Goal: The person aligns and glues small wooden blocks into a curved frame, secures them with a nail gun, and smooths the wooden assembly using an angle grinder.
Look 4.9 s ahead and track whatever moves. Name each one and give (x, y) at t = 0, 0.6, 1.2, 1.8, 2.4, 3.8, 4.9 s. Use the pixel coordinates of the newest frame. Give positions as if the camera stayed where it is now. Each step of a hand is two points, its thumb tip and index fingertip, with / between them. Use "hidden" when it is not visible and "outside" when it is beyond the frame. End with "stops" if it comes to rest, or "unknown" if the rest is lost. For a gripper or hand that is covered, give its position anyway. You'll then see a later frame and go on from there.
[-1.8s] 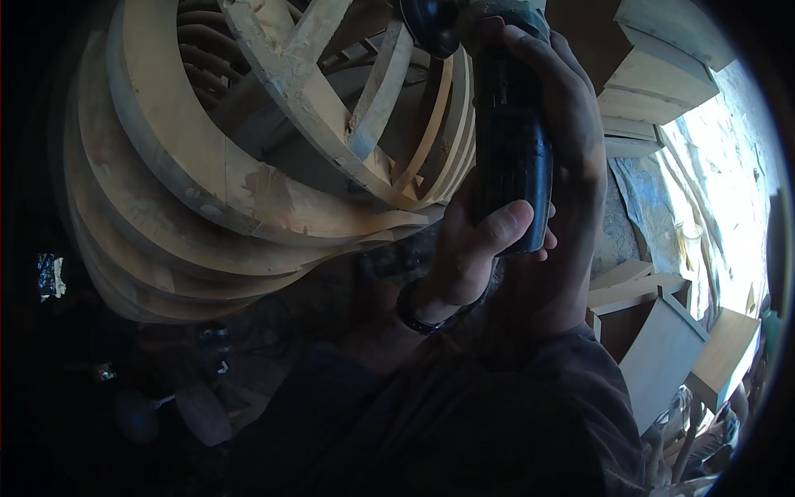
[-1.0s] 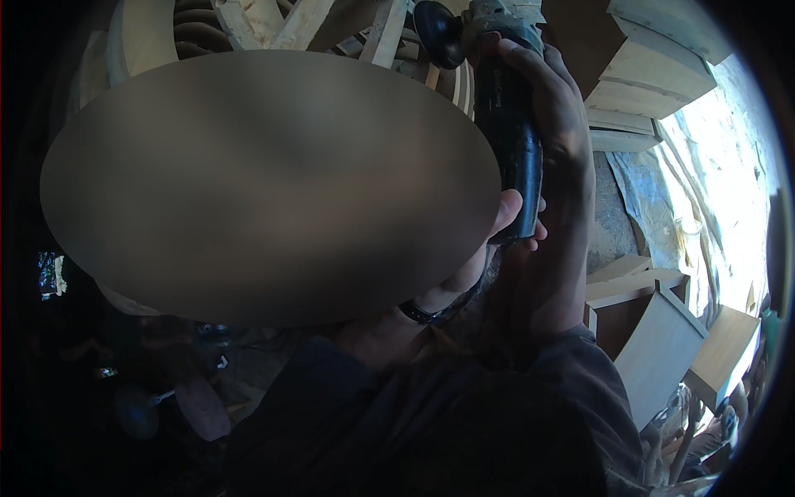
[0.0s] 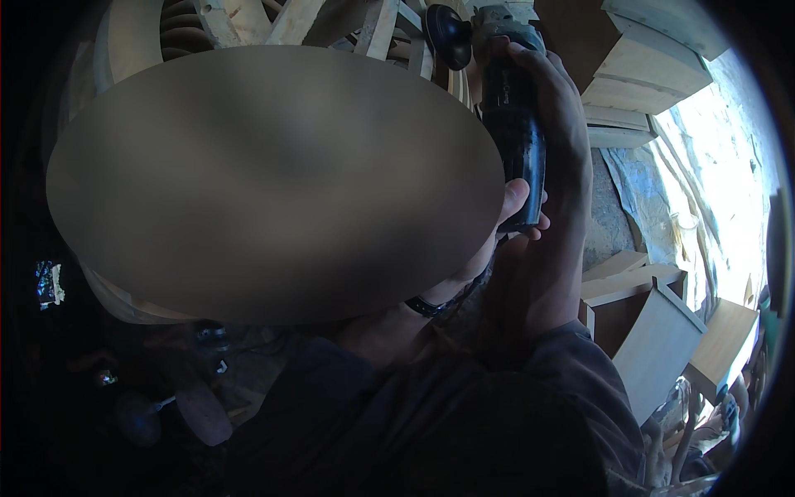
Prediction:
black angle grinder with sanding disc: (511, 107) (516, 113) (509, 113) (505, 113) (499, 113) (482, 113) (479, 115)
left hand: (521, 177)/(534, 168) (534, 180)/(541, 180) (521, 188)/(533, 175) (517, 190)/(529, 180) (515, 199)/(520, 175) (479, 178)/(505, 171) (469, 175)/(497, 169)
right hand: (518, 47)/(509, 54) (521, 58)/(508, 69) (506, 48)/(502, 57) (500, 51)/(495, 62) (501, 50)/(497, 50) (482, 50)/(490, 46) (471, 49)/(486, 52)

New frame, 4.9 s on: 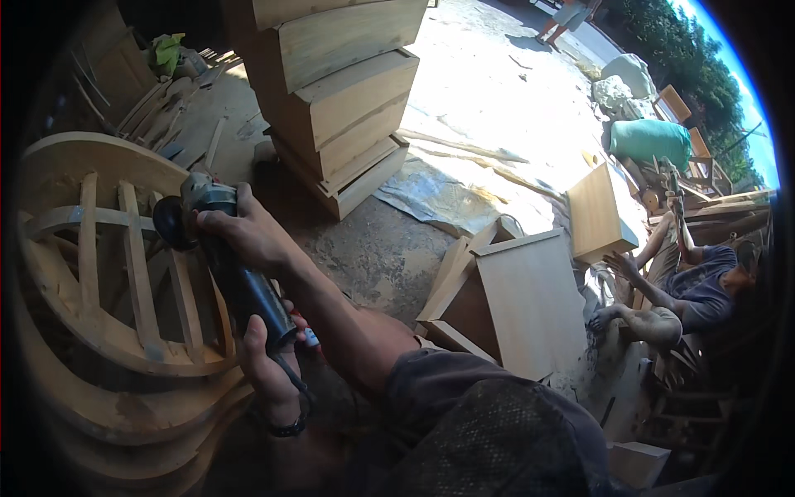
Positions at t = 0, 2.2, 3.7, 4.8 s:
black angle grinder with sanding disc: (234, 263) (257, 208) (244, 249) (233, 248)
left hand: (246, 316)/(271, 293) (311, 289)/(290, 258) (293, 308)/(290, 278) (283, 308)/(284, 277)
right hand: (201, 219)/(224, 201) (235, 200)/(228, 193) (221, 202)/(226, 193) (208, 202)/(219, 192)

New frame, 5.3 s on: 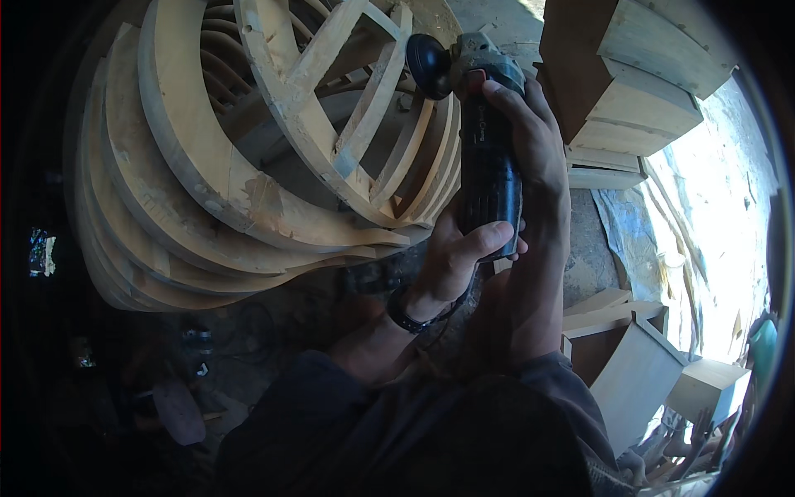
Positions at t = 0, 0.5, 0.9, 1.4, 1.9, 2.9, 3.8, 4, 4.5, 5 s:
black angle grinder with sanding disc: (487, 139) (489, 148) (483, 152) (481, 150) (489, 149) (498, 160) (488, 158) (493, 160) (479, 153) (504, 152)
left hand: (506, 224)/(511, 199) (502, 232)/(508, 204) (496, 239)/(502, 216) (495, 234)/(503, 209) (501, 220)/(506, 201) (505, 225)/(513, 210) (497, 237)/(505, 218) (498, 238)/(508, 217) (488, 237)/(499, 214) (510, 224)/(521, 212)
right hand: (493, 83)/(496, 87) (491, 89)/(498, 95) (487, 94)/(497, 101) (487, 89)/(493, 94) (491, 88)/(492, 93) (498, 101)/(511, 116) (495, 97)/(498, 103) (499, 99)/(503, 104) (489, 83)/(493, 84) (521, 88)/(508, 94)

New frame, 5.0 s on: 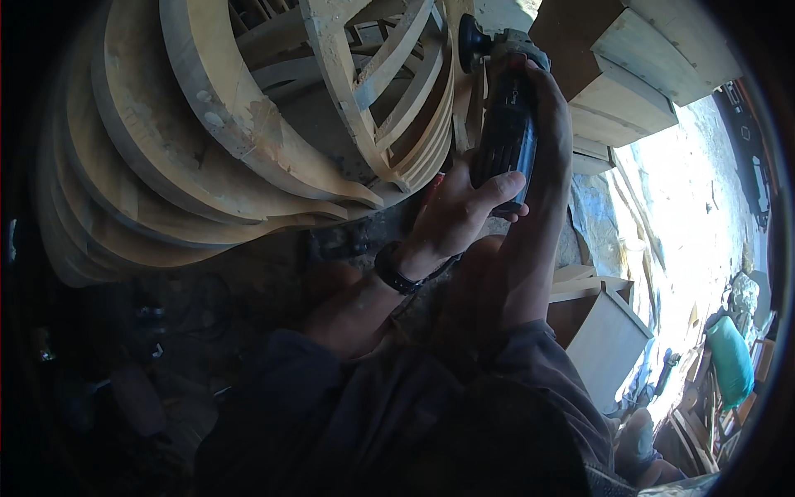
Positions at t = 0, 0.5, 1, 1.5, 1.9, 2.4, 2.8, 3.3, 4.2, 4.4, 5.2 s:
black angle grinder with sanding disc: (507, 114) (497, 99) (496, 120) (499, 120) (489, 98) (516, 118) (499, 128) (441, 229) (502, 153) (508, 140) (449, 228)
left hand: (519, 175)/(519, 170) (512, 163)/(515, 157) (507, 185)/(508, 181) (499, 182)/(503, 178) (506, 175)/(500, 159) (459, 195)/(448, 162) (118, 149)/(91, 153) (116, 144)/(74, 130) (129, 142)/(88, 121) (123, 145)/(84, 127) (117, 156)/(93, 139)
right hand: (526, 62)/(510, 67) (517, 48)/(500, 54) (509, 67)/(496, 73) (511, 64)/(508, 68) (497, 39)/(491, 43) (541, 70)/(526, 73) (517, 70)/(506, 74) (463, 201)/(489, 179) (515, 105)/(512, 100) (519, 92)/(513, 90) (466, 198)/(489, 168)

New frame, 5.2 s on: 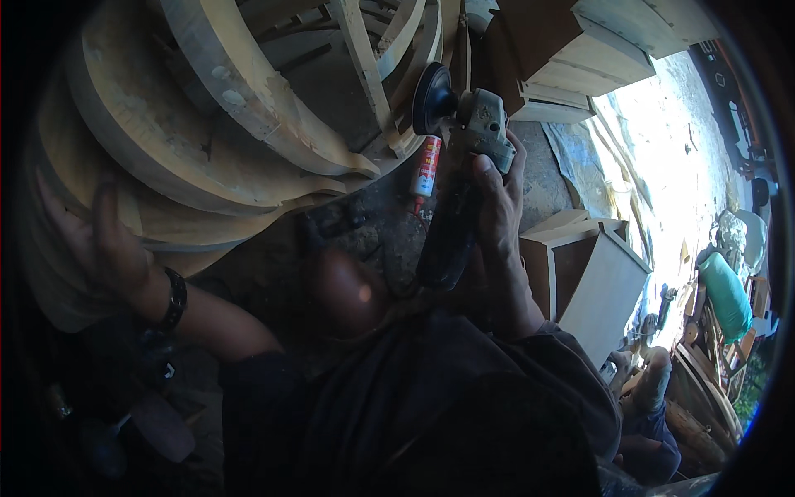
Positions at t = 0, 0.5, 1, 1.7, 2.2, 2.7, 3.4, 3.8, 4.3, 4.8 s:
black angle grinder with sanding disc: (465, 186) (449, 184) (425, 196) (490, 132) (505, 94) (451, 182) (477, 135) (499, 85) (499, 76) (494, 126)
left hand: (101, 168)/(70, 156) (109, 175)/(99, 159) (113, 167)/(88, 148) (107, 173)/(71, 158) (100, 183)/(59, 171) (105, 174)/(51, 167) (104, 179)/(49, 174) (98, 193)/(40, 176) unknown
right hand: (482, 156)/(494, 127) (463, 155)/(495, 133) (440, 178)/(485, 149) (504, 93)/(499, 82) (513, 57)/(500, 54) (462, 156)/(485, 129) (490, 93)/(498, 83) (505, 38)/(493, 37) (505, 30)/(490, 29) (507, 78)/(496, 67)

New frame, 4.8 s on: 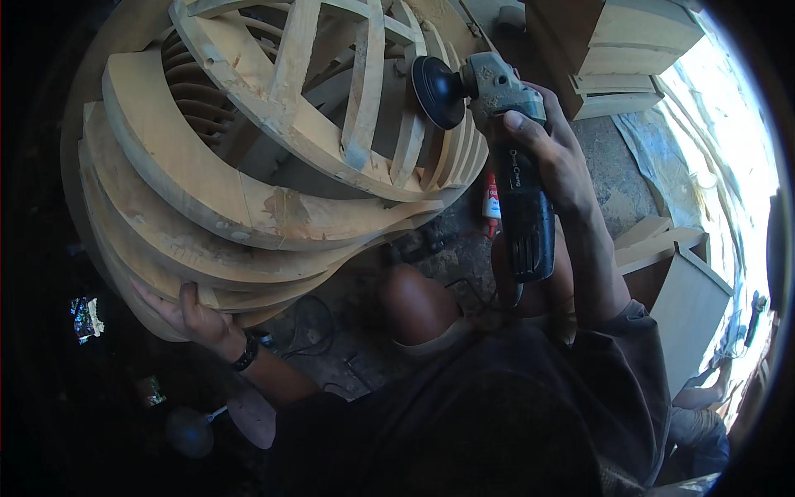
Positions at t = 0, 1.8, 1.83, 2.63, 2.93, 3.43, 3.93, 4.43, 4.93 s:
black angle grinder with sanding disc: (517, 164) (540, 99) (541, 101) (542, 100) (542, 96) (526, 66) (542, 98) (541, 119) (502, 199)
left hand: (187, 276)/(143, 265) (191, 260)/(149, 257) (189, 261)/(148, 255) (180, 264)/(134, 261) (180, 262)/(134, 255) (183, 267)/(133, 254) (184, 263)/(137, 250) stops
right hand: (512, 107)/(511, 86) (520, 32)/(508, 44) (522, 35)/(512, 46) (519, 36)/(507, 47) (520, 37)/(511, 43) outside/(486, 1) (525, 36)/(511, 41) (524, 60)/(510, 67) (504, 156)/(514, 129)

